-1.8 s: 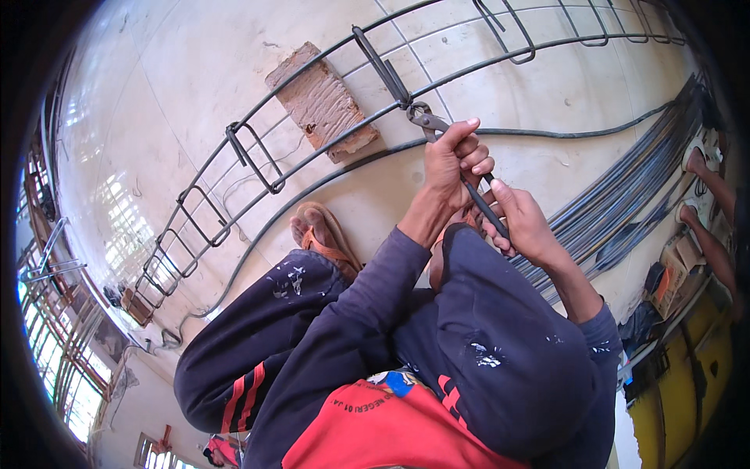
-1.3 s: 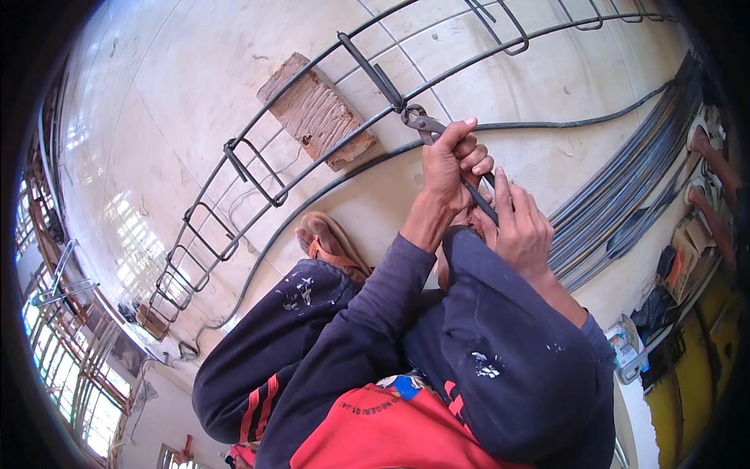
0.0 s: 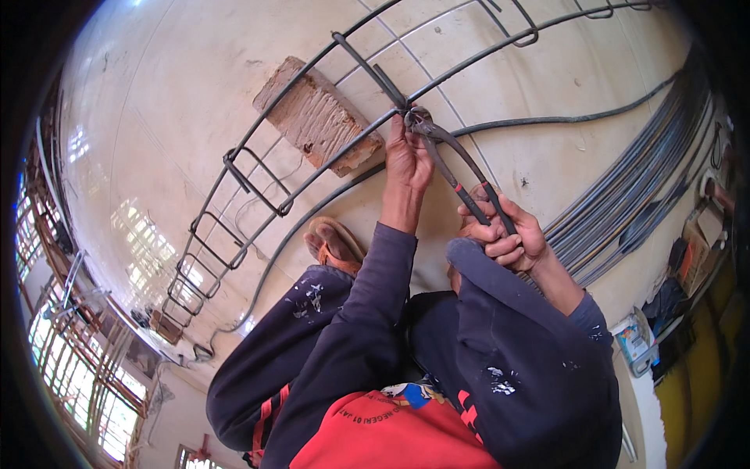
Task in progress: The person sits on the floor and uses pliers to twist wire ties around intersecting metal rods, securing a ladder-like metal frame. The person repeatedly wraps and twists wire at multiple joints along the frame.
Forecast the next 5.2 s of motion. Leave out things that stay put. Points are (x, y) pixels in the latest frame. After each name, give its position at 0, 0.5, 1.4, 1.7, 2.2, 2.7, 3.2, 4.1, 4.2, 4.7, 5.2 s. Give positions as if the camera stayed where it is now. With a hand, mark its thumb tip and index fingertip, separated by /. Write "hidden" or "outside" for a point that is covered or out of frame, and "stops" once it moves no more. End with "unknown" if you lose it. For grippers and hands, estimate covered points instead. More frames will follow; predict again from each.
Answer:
steel pincer pliers: (455, 164) (457, 159) (461, 151) (453, 148) (482, 151) (491, 151) (495, 148) (537, 154) (549, 156) (576, 135) hidden
thin tie wire: (250, 202) (250, 202) (250, 202) (250, 202) (250, 202) (250, 202) (250, 202) (258, 261) (257, 248) (311, 191) (446, 83)
left hand: (390, 114)/(406, 106) (484, 128)/(478, 151) (477, 112)/(462, 140) (473, 116)/(466, 133) (512, 138)/(481, 142) (488, 204)/(468, 170) (300, 257)/(296, 244) (292, 218)/(289, 214) (301, 228)/(299, 223) (317, 235)/(316, 229) (373, 160)/(370, 149)
right hand: (503, 191)/(460, 210) (513, 183)/(493, 211) (509, 181)/(496, 197) (493, 201)/(485, 185) (495, 200)/(497, 172) (506, 190)/(491, 154) (530, 180)/(515, 142) (549, 196)/(552, 169) (549, 190)/(554, 165) (577, 169)/(588, 149) (563, 113)/(565, 97)

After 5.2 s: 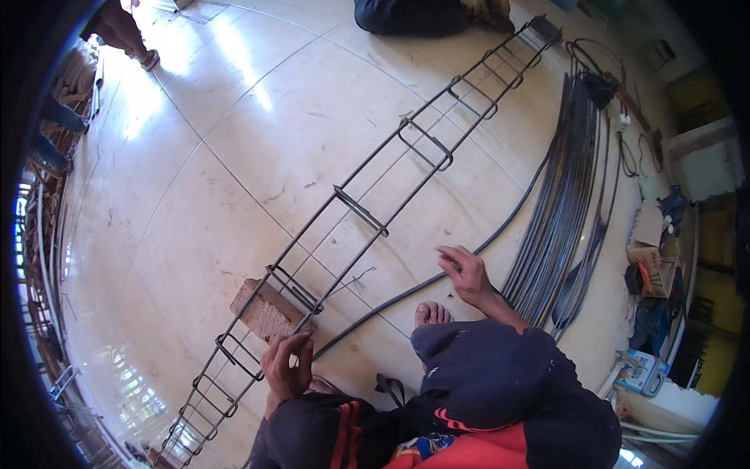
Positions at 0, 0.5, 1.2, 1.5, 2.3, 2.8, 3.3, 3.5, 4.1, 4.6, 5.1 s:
thin tie wire: (340, 288) (377, 202) (444, 210) (467, 203) (399, 239) (398, 239) (398, 240) (399, 241) (397, 240) (443, 210) (451, 247)
left hand: (307, 343)/(303, 337) (400, 271)/(400, 269) (399, 226)/(389, 235) (399, 228)/(387, 235) (383, 238)/(376, 241) (385, 235)/(376, 242) (385, 234)/(377, 241) (384, 234)/(377, 241) (385, 233)/(378, 240) (389, 232)/(379, 240) (391, 229)/(379, 238)
right hand: (444, 264)/(444, 251) (397, 261)/(381, 244) (473, 251)/(466, 256) (458, 221)/(452, 227) (392, 235)/(386, 239) (391, 236)/(384, 239) (391, 235)/(386, 239) (391, 235)/(385, 238) (392, 234)/(385, 240) (457, 222)/(444, 219) (473, 247)/(474, 249)

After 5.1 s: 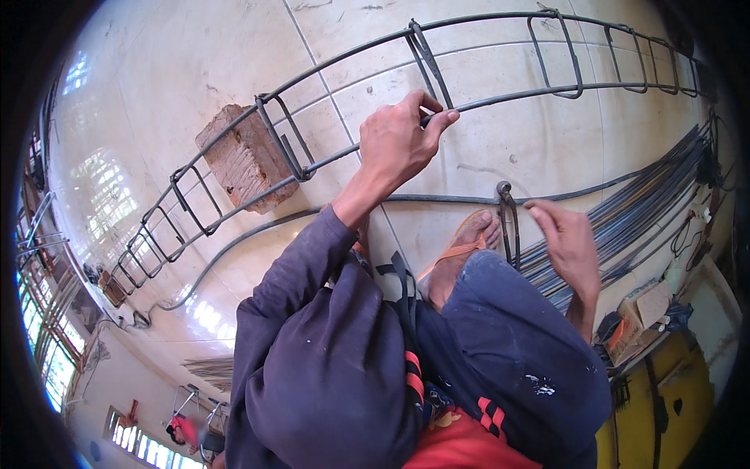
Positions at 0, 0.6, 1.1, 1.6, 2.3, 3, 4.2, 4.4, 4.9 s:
thin tie wire: (516, 190) (462, 165) (461, 159) (464, 158) (473, 119) (449, 96) (473, 133) (474, 145) (480, 148)
left hand: (455, 116)/(431, 115) (456, 116)/(429, 117) (456, 115)/(419, 114) (458, 114)/(433, 109) (454, 112)/(436, 112) (459, 125)/(438, 117) (457, 127)/(439, 118) (459, 126)/(441, 120) (459, 130)/(446, 111)
right hand: (537, 208)/(533, 206) (471, 172)/(471, 195) (470, 166)/(468, 187) (469, 164)/(468, 182) (484, 120)/(491, 109) (455, 84)/(455, 72) (459, 140)/(450, 118) (464, 151)/(461, 132) (478, 156)/(479, 143)

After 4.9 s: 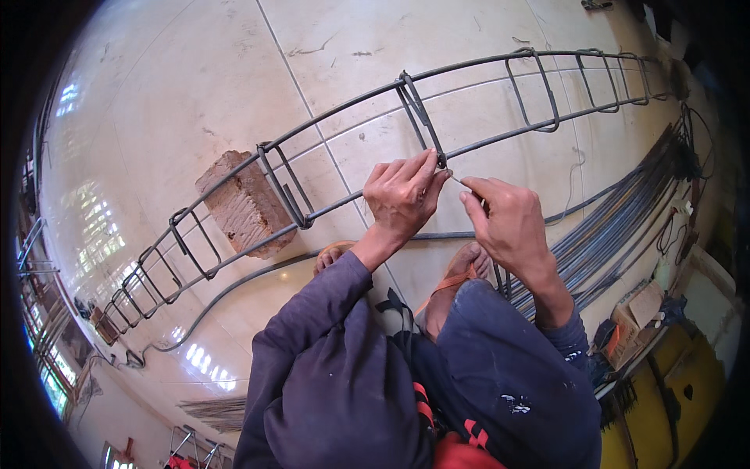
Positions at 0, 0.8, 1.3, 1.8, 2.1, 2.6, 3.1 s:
thin tie wire: (469, 188) (474, 198) (495, 201) (495, 157) (496, 172) (484, 167) (474, 177)
left hand: (448, 172)/(436, 155) (445, 169)/(442, 156) (442, 166)/(441, 156) (435, 162)/(435, 159) (445, 164)/(451, 162) (431, 197)/(436, 185) (438, 171)/(466, 155)
right hand: (467, 196)/(468, 183) (431, 281)/(434, 262) (455, 153)/(451, 146) (453, 163)/(451, 157) (447, 168)/(447, 168) (447, 156)/(442, 178) (471, 185)/(457, 188)

